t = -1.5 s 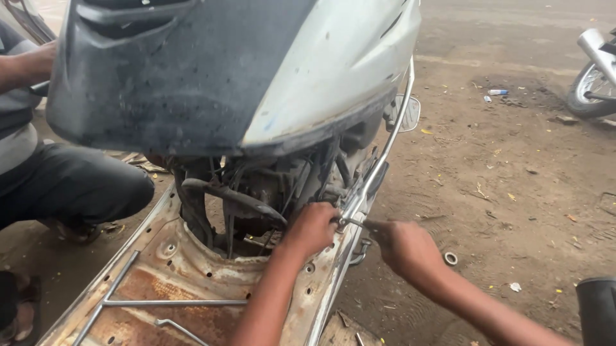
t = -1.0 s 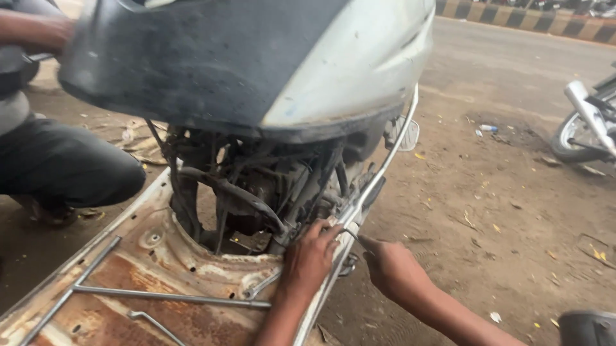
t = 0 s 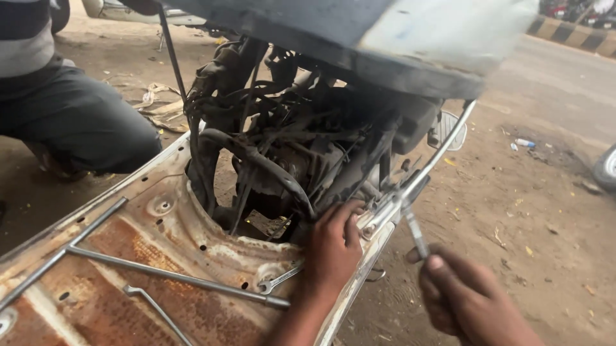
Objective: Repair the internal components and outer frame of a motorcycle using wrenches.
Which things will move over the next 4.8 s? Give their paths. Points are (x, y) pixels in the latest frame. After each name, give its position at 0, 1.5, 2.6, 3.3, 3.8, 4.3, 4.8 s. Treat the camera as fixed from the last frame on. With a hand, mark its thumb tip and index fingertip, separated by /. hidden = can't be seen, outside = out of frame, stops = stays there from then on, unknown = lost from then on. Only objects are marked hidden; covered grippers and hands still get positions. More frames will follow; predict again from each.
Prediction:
long offset ring wrench: (424, 250) (408, 283) (416, 255) (418, 227) (412, 263) (431, 237) (431, 259)
left hand: (353, 216)/(360, 203) (359, 236)/(364, 216) (354, 231)/(362, 220) (352, 228)/(359, 216) (364, 229)/(366, 231) stops
right hand: (433, 263)/(416, 269) (423, 299)/(415, 300) (379, 241)/(380, 240) (390, 236)/(385, 227) (377, 244)/(377, 233) (389, 234)/(372, 225) (386, 243)/(377, 236)

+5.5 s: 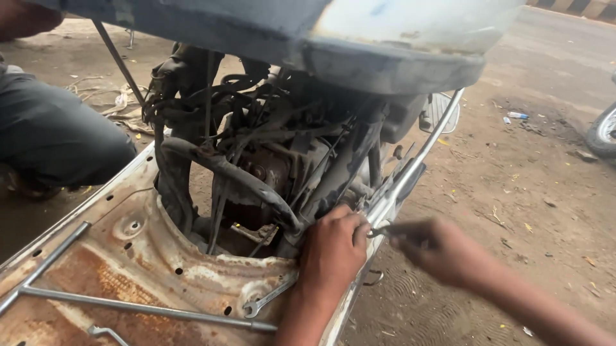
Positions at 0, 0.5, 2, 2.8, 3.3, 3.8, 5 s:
long offset ring wrench: (428, 238) (407, 289) (387, 297) (421, 232) (371, 294) (358, 299) (376, 295)
left hand: (367, 230)/(364, 229) (366, 228)/(366, 223) (364, 211)/(367, 208) (362, 225)/(362, 224) (368, 222)/(364, 221) (357, 203)/(358, 199) (359, 209)/(361, 206)
right hand: (392, 246)/(378, 235) (377, 248)/(368, 246) (372, 254)/(368, 270) (388, 232)/(395, 252) (367, 249)/(363, 263) (365, 250)/(357, 260) (372, 248)/(364, 261)

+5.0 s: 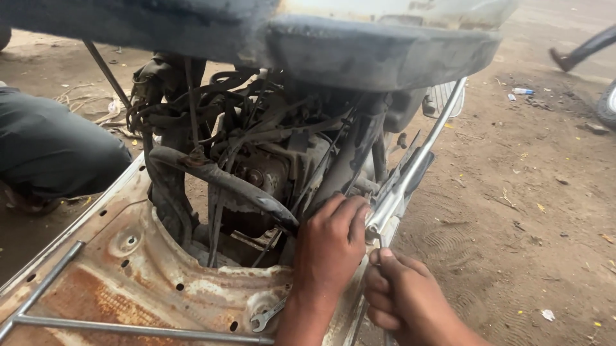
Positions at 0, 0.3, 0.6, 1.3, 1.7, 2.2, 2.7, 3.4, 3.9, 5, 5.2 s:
long offset ring wrench: (385, 298) (389, 295) (434, 233) (395, 296) (376, 300) (348, 303) (410, 171) (440, 289) (445, 246) (455, 209) (452, 247)
left hand: (362, 208)/(364, 204) (361, 209)/(362, 202) (361, 206)/(364, 202) (362, 208)/(363, 202) (361, 206)/(362, 201) (364, 201)/(369, 197) (364, 201)/(370, 199) (364, 224)/(375, 214) (364, 233)/(370, 228) (377, 239)/(374, 228) (375, 239)/(365, 228)
right hand: (378, 247)/(370, 262) (371, 251)/(366, 267) (403, 234)/(401, 248) (388, 247)/(379, 266) (376, 246)/(360, 262) (368, 243)/(352, 251) (401, 190)/(378, 198) (387, 256)/(379, 249) (400, 233)/(382, 229) (398, 216)/(388, 212) (389, 230)/(387, 233)

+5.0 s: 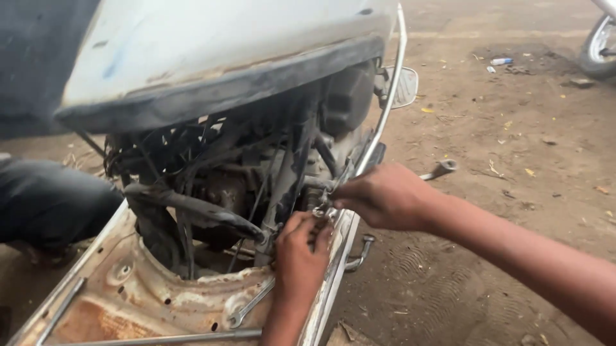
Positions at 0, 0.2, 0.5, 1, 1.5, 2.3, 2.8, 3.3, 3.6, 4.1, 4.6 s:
long offset ring wrench: (387, 188) (393, 222) (393, 232) (380, 241) (382, 191) (373, 253) (388, 234) (363, 177) (388, 225) (382, 267) (373, 201)
left hand: (331, 228)/(329, 218) (331, 228)/(323, 220) (329, 227)/(318, 219) (331, 230)/(325, 216) (337, 226)/(326, 216) (331, 226)/(327, 217) (332, 233)/(328, 215) (328, 227)/(323, 213) (325, 222)/(322, 207) (325, 234)/(329, 214) (328, 230)/(327, 217)
right hand: (339, 204)/(334, 202) (337, 218)/(340, 221) (335, 223)/(337, 217) (338, 228)/(333, 223) (353, 212)/(335, 211) (341, 235)/(332, 225) (344, 227)/(344, 226) (348, 198)/(334, 203) (341, 224)/(341, 221) (333, 242)/(336, 246) (348, 213)/(333, 212)

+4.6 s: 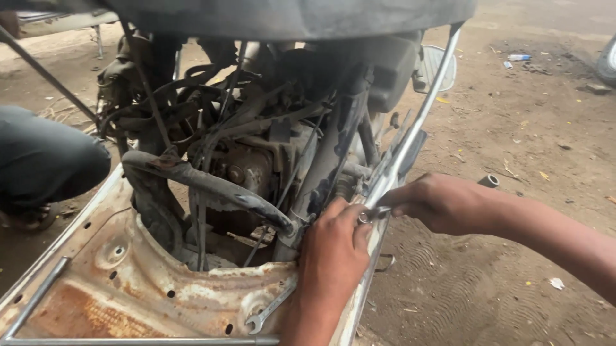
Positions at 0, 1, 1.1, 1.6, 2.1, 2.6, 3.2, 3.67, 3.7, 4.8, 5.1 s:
long offset ring wrench: (426, 200) (416, 270) (398, 276) (438, 203) (410, 276) (396, 278) (406, 267) (383, 279) (380, 279) (414, 182) (428, 247)
left hand: (367, 228)/(365, 213) (358, 227)/(361, 202) (355, 236)/(361, 207) (369, 225)/(362, 211) (352, 232)/(362, 204) (360, 237)/(363, 207) (357, 222)/(359, 201) (354, 227)/(363, 201) (351, 226)/(363, 201) (365, 224)/(357, 209) (362, 230)/(365, 206)
right hand: (395, 210)/(374, 208) (390, 224)/(383, 247) (376, 228)/(379, 251) (394, 219)/(396, 229) (382, 224)/(377, 244) (378, 224)/(370, 245) (381, 239)/(376, 242) (374, 224)/(367, 245) (376, 224)/(368, 244) (386, 201)/(395, 215) (381, 237)/(385, 235)

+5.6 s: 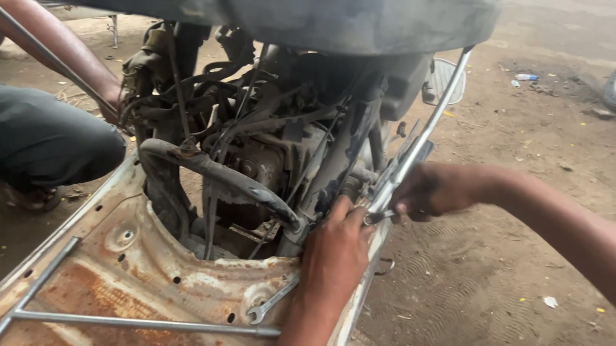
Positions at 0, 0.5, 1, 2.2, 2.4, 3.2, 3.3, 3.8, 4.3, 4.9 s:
long offset ring wrench: (428, 200) (444, 282) (419, 187) (382, 284) (438, 223) (392, 281) (393, 279) (389, 278) (406, 269) (418, 263)
left hand: (370, 232)/(365, 219) (359, 230)/(365, 206) (364, 229)/(363, 214) (359, 235)/(369, 214) (372, 234)/(367, 222) (367, 241)/(372, 212) (367, 239)/(375, 209) (369, 241)/(377, 211) (369, 238)/(378, 210) (379, 240)/(386, 218)
right hand: (397, 212)/(398, 222) (391, 227)/(388, 247) (398, 202)/(406, 209) (373, 238)/(364, 251) (400, 222)/(393, 230) (381, 237)/(377, 252) (381, 238)/(374, 250) (381, 245)/(370, 253) (395, 242)/(389, 257) (404, 223)/(393, 237)

